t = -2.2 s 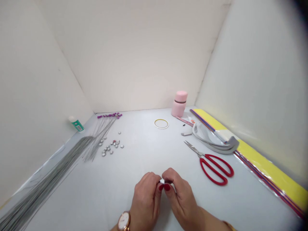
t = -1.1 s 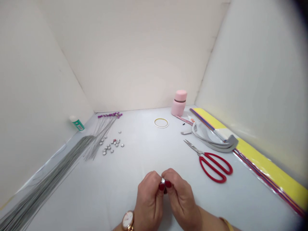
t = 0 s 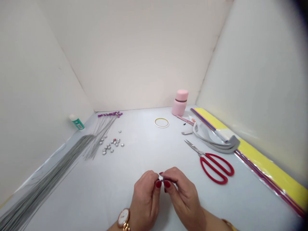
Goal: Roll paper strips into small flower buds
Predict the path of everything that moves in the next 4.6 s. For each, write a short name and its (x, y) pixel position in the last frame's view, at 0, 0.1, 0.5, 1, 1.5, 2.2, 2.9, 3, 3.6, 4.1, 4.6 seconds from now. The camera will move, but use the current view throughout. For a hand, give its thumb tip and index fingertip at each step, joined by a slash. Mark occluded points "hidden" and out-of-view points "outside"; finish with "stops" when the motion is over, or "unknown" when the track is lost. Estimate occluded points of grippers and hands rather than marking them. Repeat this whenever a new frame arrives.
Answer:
small silver paper star bud: (161, 178) (162, 180) (164, 182) (165, 184) (163, 178) (157, 173) (155, 164) (153, 162) hidden hidden hidden
left hand: (158, 181)/(161, 192) (158, 182)/(161, 193) (159, 184)/(161, 196) (161, 189)/(163, 199) (157, 178)/(163, 184) (155, 166)/(159, 172) (153, 165)/(154, 161) (150, 163)/(152, 159) (148, 162)/(151, 157) (151, 178)/(161, 177) (152, 179)/(161, 180)
right hand: (167, 181)/(162, 179) (167, 182)/(164, 180) (168, 183)/(163, 187) (171, 188)/(163, 187) (168, 181)/(163, 181) (160, 166)/(159, 172) (163, 162)/(161, 170) (162, 162)/(162, 171) (162, 164)/(162, 174) (172, 157)/(170, 164) (206, 151)/(198, 150)

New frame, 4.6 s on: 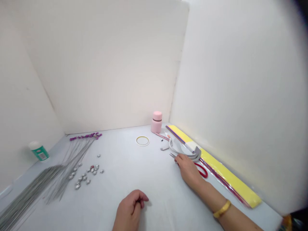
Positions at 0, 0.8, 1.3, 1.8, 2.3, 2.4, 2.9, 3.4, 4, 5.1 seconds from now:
small bunch of silver-white paper strips: hidden hidden (171, 147) (156, 154) (130, 181) (132, 183) (134, 186) (136, 184) (140, 179) (145, 178)
left hand: (136, 205)/(145, 204) (138, 206)/(152, 200) unknown
right hand: (180, 163)/(174, 164) (165, 152)/(162, 150) (172, 152)/(172, 152) (160, 159)/(158, 158) (139, 191)/(138, 194) (139, 190)/(140, 192) (139, 195)/(141, 200) (139, 190)/(141, 198) (141, 184)/(144, 196) (148, 178)/(149, 182)

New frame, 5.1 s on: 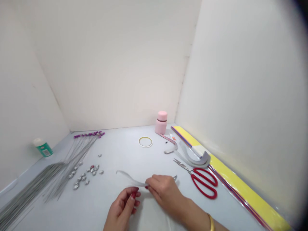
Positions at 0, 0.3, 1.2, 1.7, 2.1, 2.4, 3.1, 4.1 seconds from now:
small bunch of silver-white paper strips: (146, 185) (182, 143) (181, 159) (181, 159) (181, 159) (181, 159) (181, 159) hidden
bunch of pink and purple patterned paper strips: (170, 140) (170, 140) (158, 182) (135, 183) (142, 192) (141, 194) (157, 161) (172, 143)
single pink patterned paper strip: hidden hidden hidden hidden hidden (133, 198) (129, 181) (129, 188)
left hand: (138, 192)/(139, 191) (139, 193)/(141, 194) (129, 189)/(141, 190) (135, 192)/(132, 186) (141, 195)/(133, 203) (137, 193)/(138, 205) (128, 186)/(129, 198) (127, 190)/(129, 202)
right hand: (149, 184)/(150, 189) (178, 154)/(177, 153) (152, 189)/(144, 190) unknown

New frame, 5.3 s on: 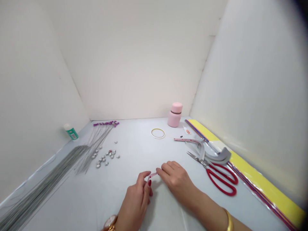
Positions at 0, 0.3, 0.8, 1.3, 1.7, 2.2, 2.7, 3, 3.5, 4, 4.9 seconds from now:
single pink patterned paper strip: (152, 176) (155, 177) (155, 182) (152, 181) (149, 176) (155, 181) (152, 179) (152, 180) (152, 182) (151, 182) (154, 186)
left hand: (149, 183)/(153, 178) (148, 182)/(154, 185) (156, 184)/(158, 186) (150, 176)/(150, 182) (142, 169)/(143, 177) (157, 182)/(156, 187) (152, 177)/(151, 184) (152, 176)/(151, 184) (149, 176)/(150, 184) (148, 175)/(149, 184) (151, 179)/(151, 187)
right hand: (161, 173)/(159, 177) (158, 174)/(159, 182) (154, 175)/(156, 180) (157, 177)/(153, 176) (159, 182)/(153, 183) (154, 179)/(153, 183) (151, 183)/(154, 190) (154, 187)/(157, 191) (156, 188)/(158, 191) (154, 181)/(153, 190) (151, 181)/(154, 187)

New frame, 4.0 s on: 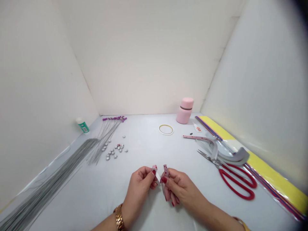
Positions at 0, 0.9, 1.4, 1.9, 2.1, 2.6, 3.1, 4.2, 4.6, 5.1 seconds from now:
single pink patterned paper strip: (159, 177) (162, 181) (164, 186) (166, 186) (166, 182) (166, 178) (167, 179) (167, 168) (165, 166) (164, 167)
left hand: (156, 170)/(157, 179) (159, 175)/(159, 182) (160, 176)/(161, 185) (161, 178)/(162, 188) (162, 184)/(164, 196) (162, 185)/(163, 197) (163, 185)/(166, 196) (164, 179)/(165, 192) (162, 180)/(164, 187) (160, 183)/(167, 191)
right hand: (162, 176)/(161, 185) (159, 177)/(161, 183) (160, 175)/(160, 173) (162, 171)/(160, 175) (170, 162)/(167, 166) (167, 166)/(165, 176) (162, 171)/(166, 181) (163, 171)/(167, 181) (164, 173)/(169, 183) (164, 170)/(167, 183)

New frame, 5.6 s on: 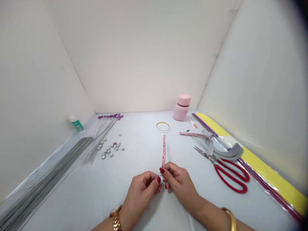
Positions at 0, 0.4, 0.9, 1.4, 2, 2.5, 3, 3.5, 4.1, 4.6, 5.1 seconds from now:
single pink patterned paper strip: (164, 163) (162, 163) (163, 164) (161, 164) (161, 165) (163, 163) (157, 165) (157, 164) (153, 165) (155, 176) (157, 177)
left hand: (160, 179)/(162, 187) (158, 181)/(163, 185) (164, 181)/(165, 189) (157, 180)/(160, 187) (158, 179)/(160, 184) (159, 177)/(156, 180) (159, 176)/(159, 181) (160, 174)/(159, 181) (157, 177)/(159, 182) (155, 174)/(156, 182) (159, 178)/(162, 173)

